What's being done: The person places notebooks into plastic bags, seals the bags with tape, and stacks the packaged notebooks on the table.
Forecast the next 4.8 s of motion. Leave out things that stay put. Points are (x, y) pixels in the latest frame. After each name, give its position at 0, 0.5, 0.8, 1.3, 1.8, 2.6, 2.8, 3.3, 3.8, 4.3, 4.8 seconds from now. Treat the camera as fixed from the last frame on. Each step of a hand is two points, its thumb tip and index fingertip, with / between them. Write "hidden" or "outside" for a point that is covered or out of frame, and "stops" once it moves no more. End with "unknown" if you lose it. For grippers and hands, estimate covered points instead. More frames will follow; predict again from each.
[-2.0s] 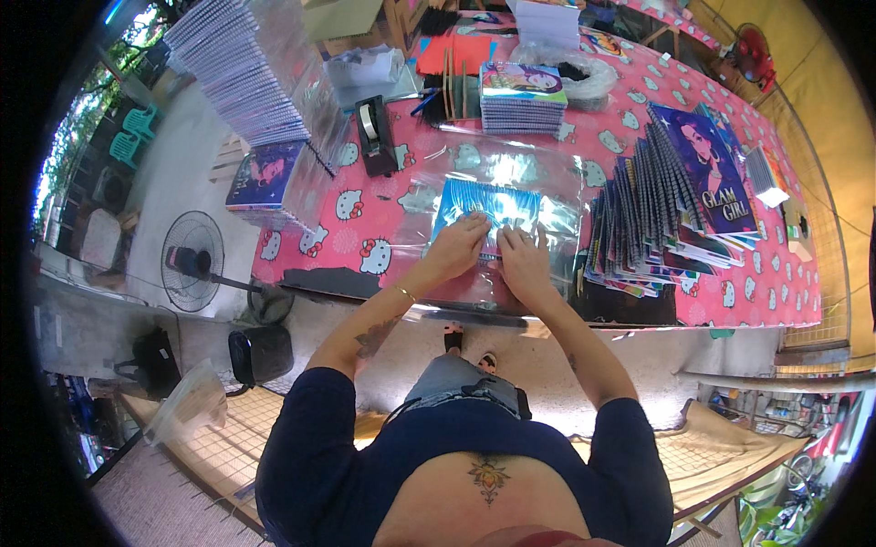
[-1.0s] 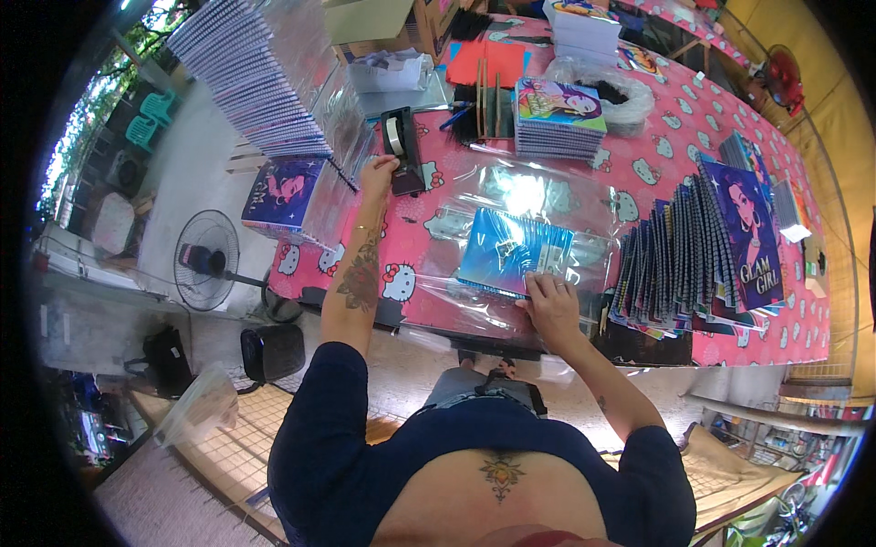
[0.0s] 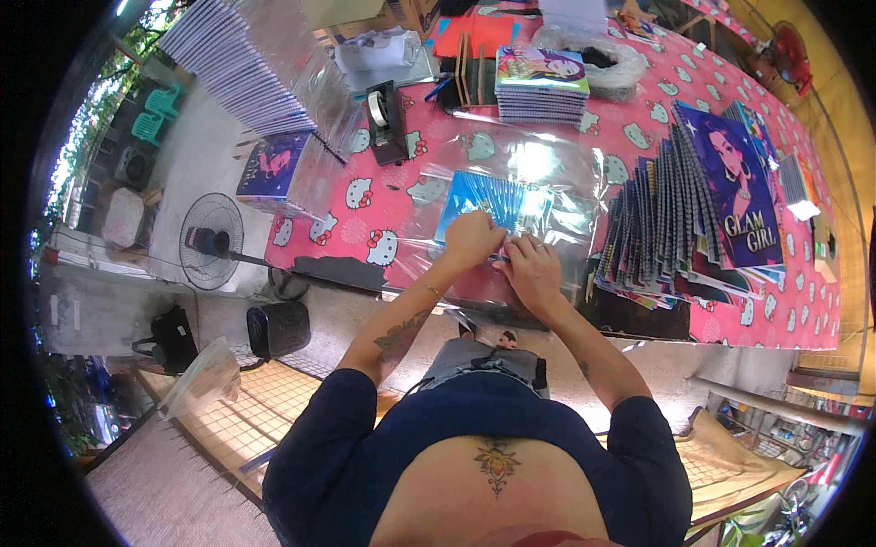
bundle of spiral notebooks: (494, 216) (494, 220) (489, 193) (444, 201) (421, 182) (421, 191) (449, 190) (458, 194) (459, 198) (464, 196) (465, 194)
clear plastic wrapper: (497, 215) (497, 216) (489, 182) (445, 187) (424, 171) (427, 173) (451, 175) (460, 175) (460, 187) stops
left hand: (504, 226)/(486, 233) (514, 267)/(505, 254) (442, 207)/(443, 183) (383, 136)/(381, 137) (376, 149)/(376, 149) (405, 148)/(413, 137) (447, 149)/(456, 141) (468, 144)/(460, 106) (455, 188)/(459, 155) (460, 171)/(459, 150) (390, 132)/(388, 133)
right hand: (498, 267)/(508, 240) (507, 212)/(516, 194) (545, 137)/(532, 153) (493, 187)/(492, 170) (421, 176)/(420, 140) (472, 174)/(485, 142) (507, 203)/(508, 165) (496, 131)/(489, 123) (491, 184)/(483, 159) (489, 171)/(489, 144) (489, 163)/(491, 150)

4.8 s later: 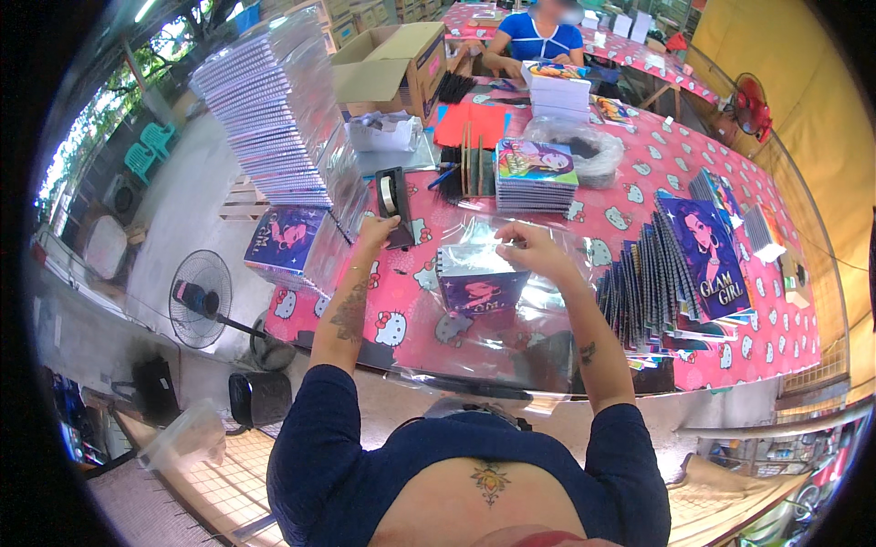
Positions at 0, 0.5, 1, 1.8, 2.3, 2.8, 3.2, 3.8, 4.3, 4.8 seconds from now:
bundle of spiral notebooks: (482, 282) (482, 281) (474, 280) (502, 273) (502, 294) (490, 293) (489, 293) (496, 297) stops
clear plastic wrapper: (482, 272) (482, 273) (474, 272) (507, 268) (501, 279) (489, 282) (489, 278) (498, 283) (499, 275) (497, 285)
left hand: (395, 217)/(392, 217) (394, 228)/(387, 227) (473, 245)/(470, 258) (462, 294)/(444, 258) (405, 221)/(405, 214) (383, 240)/(381, 241) (454, 252)/(462, 240) (509, 264)/(520, 248) (482, 231)/(487, 204) (479, 260)/(488, 249)
right hand: (498, 253)/(497, 241) (500, 253)/(499, 240) (494, 250)/(494, 231) (538, 288)/(528, 267) (545, 251)/(547, 226) (469, 294)/(475, 262) (458, 286)/(460, 252) (512, 314)/(503, 285) (508, 239)/(512, 220) (511, 252)/(508, 238)

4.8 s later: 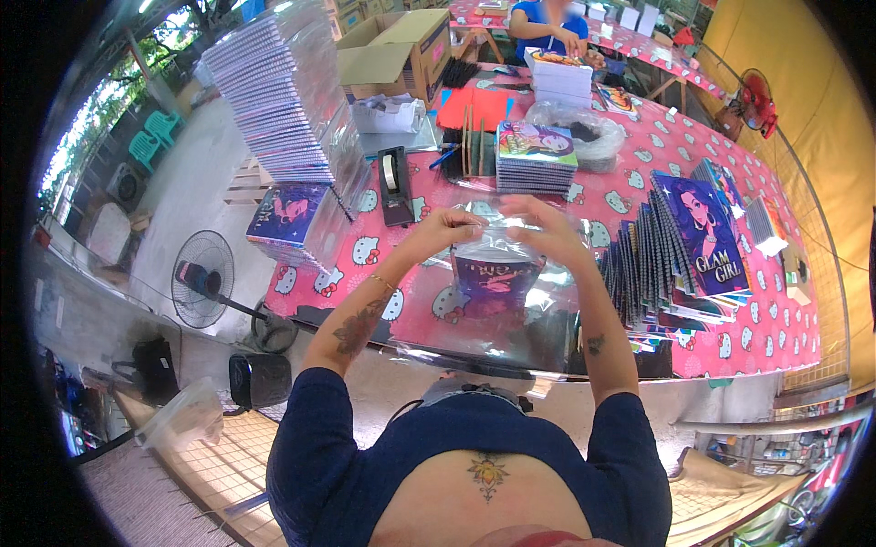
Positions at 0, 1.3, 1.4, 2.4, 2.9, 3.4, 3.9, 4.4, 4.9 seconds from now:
bundle of spiral notebooks: (495, 273) (495, 268) (496, 268) (499, 270) (497, 273) (497, 270) (496, 269) (497, 271) (478, 264)
clear plastic wrapper: (495, 258) (496, 255) (496, 255) (500, 260) (498, 261) (497, 259) (497, 259) (497, 262) (477, 261)
left hand: (478, 233)/(487, 223) (501, 219)/(500, 224) (492, 209)/(492, 215) (493, 224)/(487, 219) (483, 191)/(486, 199) (500, 205)/(503, 207) (481, 201)/(479, 198) (496, 238)/(497, 238) (452, 279)/(434, 251)
right hand: (509, 224)/(507, 212) (513, 245)/(515, 228) (514, 244)/(516, 228) (516, 239)/(517, 222) (514, 241)/(514, 213) (514, 239)/(511, 203) (515, 237)/(517, 196) (515, 239)/(518, 197) (507, 243)/(523, 201)

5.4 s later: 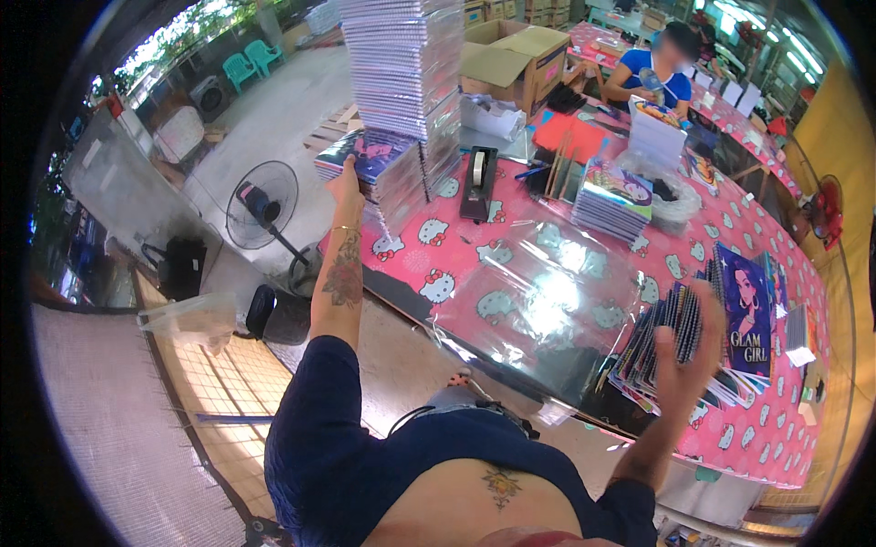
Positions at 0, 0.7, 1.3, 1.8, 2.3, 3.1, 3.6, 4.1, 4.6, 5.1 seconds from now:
bundle of spiral notebooks: (367, 156) (385, 155) stops
bundle of spiral notebooks: (742, 312) (745, 318) (750, 327) (781, 317) (652, 310) (417, 239) (416, 228) (422, 234) (419, 242) (429, 241)
left hand: (358, 152)/(345, 165) (720, 316)/(714, 314) (725, 319)/(721, 321) (728, 303)/(731, 267) (587, 293)/(606, 253) (405, 266)/(392, 232) (406, 235)/(382, 188) (424, 254)/(410, 194) (400, 262)/(387, 222) (419, 257)/(411, 222)
right hand: (669, 330)/(703, 290) (769, 334)/(761, 342) (771, 335)/(760, 341) (808, 331)/(802, 320) (721, 295)/(729, 245) (428, 257)/(451, 217) (433, 258)/(453, 218) (432, 264)/(451, 225) stops

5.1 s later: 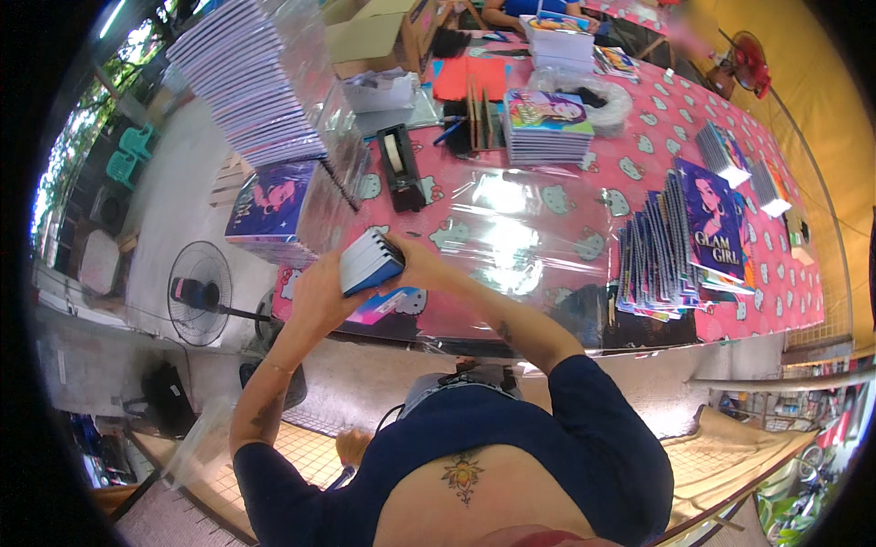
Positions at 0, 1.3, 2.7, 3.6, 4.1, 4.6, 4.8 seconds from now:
bundle of spiral notebooks: (371, 269) (531, 254) stops
clear plastic wrapper: (513, 246) (533, 266) (535, 244) (534, 248) stops
left hand: (371, 293)/(342, 261) (474, 314)/(472, 301) (524, 197)/(527, 189) (533, 251)/(537, 242) (531, 255)/(536, 244) (527, 261)/(530, 243) (468, 244)/(457, 225)
right hand: (384, 294)/(380, 234) (551, 329)/(554, 316) (507, 299)/(521, 272) (500, 298)/(515, 267) (564, 233)/(558, 217) (539, 299)/(545, 252) (542, 300)/(548, 256)

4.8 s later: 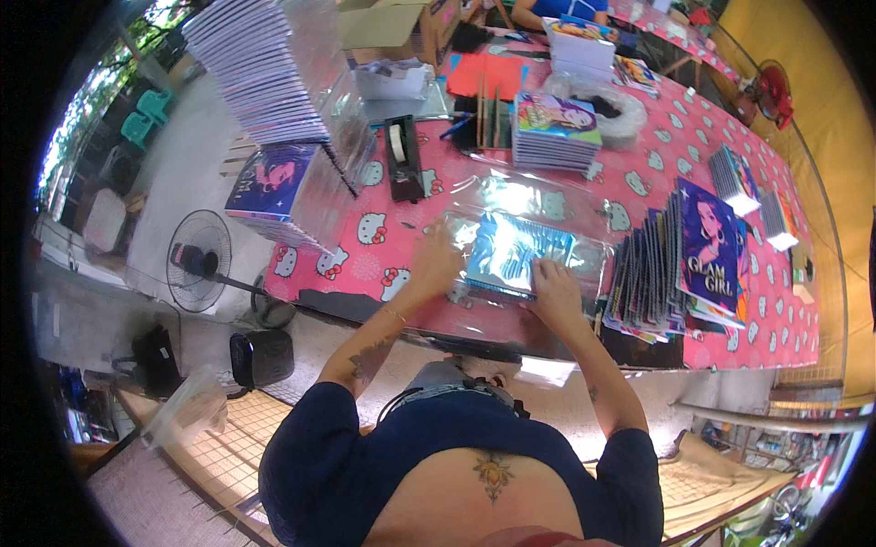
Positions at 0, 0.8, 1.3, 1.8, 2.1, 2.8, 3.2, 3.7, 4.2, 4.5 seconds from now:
bundle of spiral notebooks: (519, 256) (518, 257) (521, 258) (501, 234) (508, 241) (491, 236) (498, 238) (501, 246) (499, 237) (503, 244)
clear plastic wrapper: (519, 254) (519, 256) (523, 257) (506, 220) (517, 230) (491, 225) (499, 223) (506, 231) (504, 222) (507, 232)
left hand: (458, 242)/(449, 222) (493, 235)/(489, 240) (518, 277)/(502, 266) (451, 235)/(455, 211) (392, 178)/(388, 176) (432, 191)/(437, 180) (458, 191)/(466, 183) (518, 209)/(529, 174) (486, 203)/(495, 178) (487, 236)/(496, 211)
right hand: (527, 305)/(537, 261) (523, 305)/(534, 265) (519, 274)/(531, 248) (574, 185)/(555, 201) (523, 250)/(527, 219) (463, 226)/(466, 189) (521, 239)/(525, 213) (518, 254)/(510, 227) (518, 206)/(509, 174) (522, 241)/(523, 217)

